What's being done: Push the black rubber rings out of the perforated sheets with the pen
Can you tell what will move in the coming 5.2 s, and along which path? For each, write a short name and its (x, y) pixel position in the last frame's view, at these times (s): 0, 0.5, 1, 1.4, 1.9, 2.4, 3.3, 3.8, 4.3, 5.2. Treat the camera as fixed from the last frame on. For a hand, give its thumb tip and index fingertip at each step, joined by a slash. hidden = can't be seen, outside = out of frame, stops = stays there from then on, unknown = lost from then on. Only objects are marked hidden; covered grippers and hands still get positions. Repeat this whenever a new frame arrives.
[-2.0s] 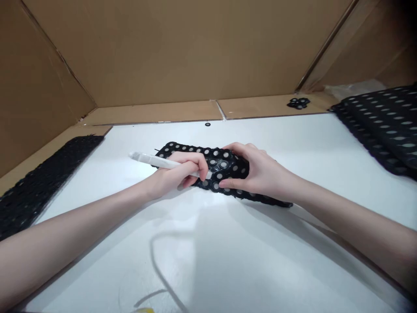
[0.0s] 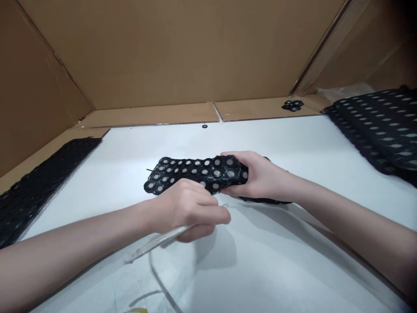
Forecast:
white pen-shaped tool: (176, 233) (172, 198) (171, 196) (173, 210) (172, 200) (174, 203) (176, 204) (176, 218) (167, 192) (166, 159)
left hand: (208, 209)/(216, 224) (206, 188)/(215, 197) (208, 186)/(216, 198) (209, 195)/(215, 206) (205, 189)/(212, 202) (207, 192)/(212, 207) (208, 201)/(205, 213) (207, 206)/(204, 217) (201, 195)/(201, 214) (199, 160)/(208, 170)
right hand: (226, 190)/(224, 179) (225, 193)/(220, 176) (225, 193)/(219, 172) (225, 194)/(217, 171) (225, 196)/(218, 172) (226, 195)/(217, 172) (231, 196)/(217, 174) (230, 195)/(217, 174) (230, 196)/(215, 167) (219, 167)/(219, 168)

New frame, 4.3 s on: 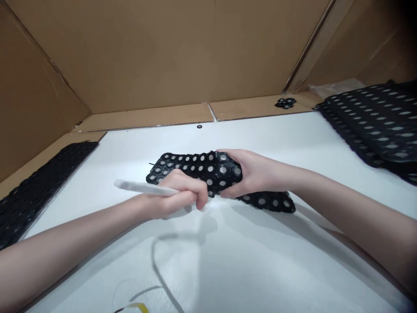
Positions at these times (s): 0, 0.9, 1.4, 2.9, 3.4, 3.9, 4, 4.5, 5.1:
white pen-shaped tool: (162, 191) (160, 159) (172, 168) (175, 167) (166, 159) (172, 172) (172, 172) (179, 178) (177, 173)
black perforated rubber sheet: (219, 176) (212, 180) (212, 182) (213, 181) stops
left hand: (195, 193)/(195, 212) (192, 160)/(201, 169) (200, 159)/(199, 172) (204, 162)/(192, 179) (192, 144)/(201, 158) (205, 161)/(202, 180) (206, 162)/(202, 181) (209, 165)/(197, 186) (209, 165)/(193, 184)
right hand: (223, 194)/(208, 166) (213, 165)/(213, 167) (212, 163)/(216, 167) (213, 163)/(217, 167) (211, 172)/(211, 164) (212, 173)/(218, 168) stops

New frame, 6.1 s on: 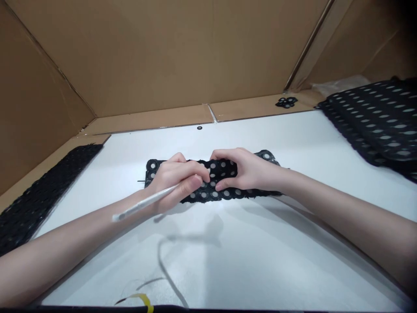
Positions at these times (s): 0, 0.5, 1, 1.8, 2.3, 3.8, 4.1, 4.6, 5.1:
white pen-shaped tool: (160, 196) (167, 187) (169, 184) (170, 186) (164, 182) (166, 208) (167, 210) (167, 199) (167, 203)
black perforated rubber sheet: (214, 178) (216, 180) (218, 181) (220, 184) (224, 189) (223, 185) stops
left hand: (200, 179)/(205, 188) (205, 178)/(200, 198) (207, 178)/(194, 201) (208, 181)/(196, 203) (202, 177)/(204, 200) (209, 196)/(204, 213) (211, 197)/(203, 215) (211, 193)/(193, 215) (212, 199)/(192, 218)
right hand: (215, 188)/(217, 172) (218, 190)/(213, 170) (218, 189)/(214, 173) (217, 199)/(212, 177) (218, 213)/(210, 185) (222, 200)/(214, 181) (221, 200)/(215, 183) (222, 202)/(214, 184) (222, 204)/(215, 184)

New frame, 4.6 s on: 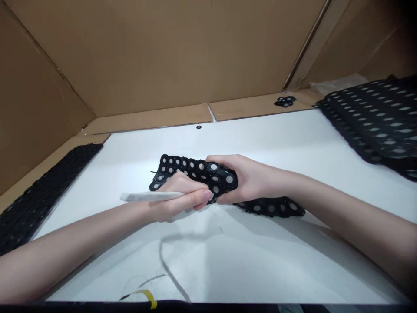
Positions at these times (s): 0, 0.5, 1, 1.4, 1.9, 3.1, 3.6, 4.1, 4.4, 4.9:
white pen-shaped tool: (167, 197) (167, 200) (169, 202) (167, 196) (167, 192) (167, 188) (170, 198) (162, 176) (161, 162) (162, 166)
left hand: (210, 191)/(193, 212) (211, 196)/(191, 215) (212, 198)/(193, 218) (211, 194)/(191, 215) (212, 192)/(189, 214) (210, 186)/(195, 211) (212, 195)/(196, 216) (197, 167)/(193, 194) (188, 153)/(188, 151) (185, 159)/(187, 160)
right hand: (221, 200)/(213, 182) (221, 202)/(214, 182) (221, 203)/(212, 182) (220, 200)/(212, 181) (219, 200)/(214, 180) (218, 200)/(210, 176) (219, 201)/(214, 179) (219, 199)/(220, 174) (218, 187)/(217, 171) (217, 172)/(220, 171)

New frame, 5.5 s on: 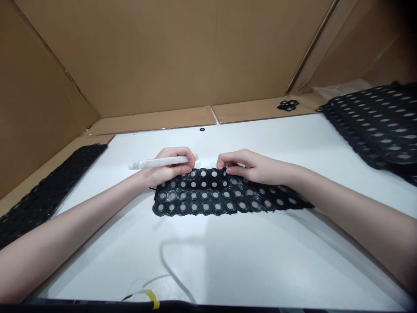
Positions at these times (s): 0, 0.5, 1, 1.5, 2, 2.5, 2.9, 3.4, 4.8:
white pen-shaped tool: (164, 162) (163, 167) (171, 171) (172, 177) (173, 180) (175, 178) (174, 173) stops
left hand: (191, 170)/(191, 169) (195, 168)/(194, 170) (207, 168)/(203, 167) (204, 177)/(199, 176) (206, 181)/(203, 183) (205, 178)/(208, 179) (203, 171)/(208, 174) (206, 164)/(208, 182) (209, 166)/(205, 187)
right hand: (224, 171)/(224, 174) (213, 175)/(213, 177) (211, 176)/(212, 176) (211, 175)/(215, 175) (211, 175)/(216, 175) (212, 175)/(216, 176) (216, 173)/(216, 176) (213, 175)/(216, 177) (214, 175)/(220, 179)

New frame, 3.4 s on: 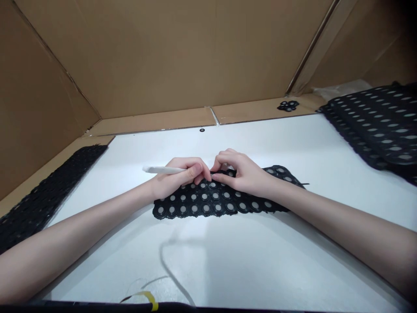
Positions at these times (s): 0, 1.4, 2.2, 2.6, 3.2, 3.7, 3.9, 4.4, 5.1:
left hand: (205, 165)/(208, 183) (209, 167)/(205, 187) (206, 169)/(199, 188) (206, 173)/(198, 191) (203, 166)/(194, 185) (205, 170)/(195, 188) (204, 169)/(194, 188) (205, 173)/(195, 191) (206, 170)/(197, 189)

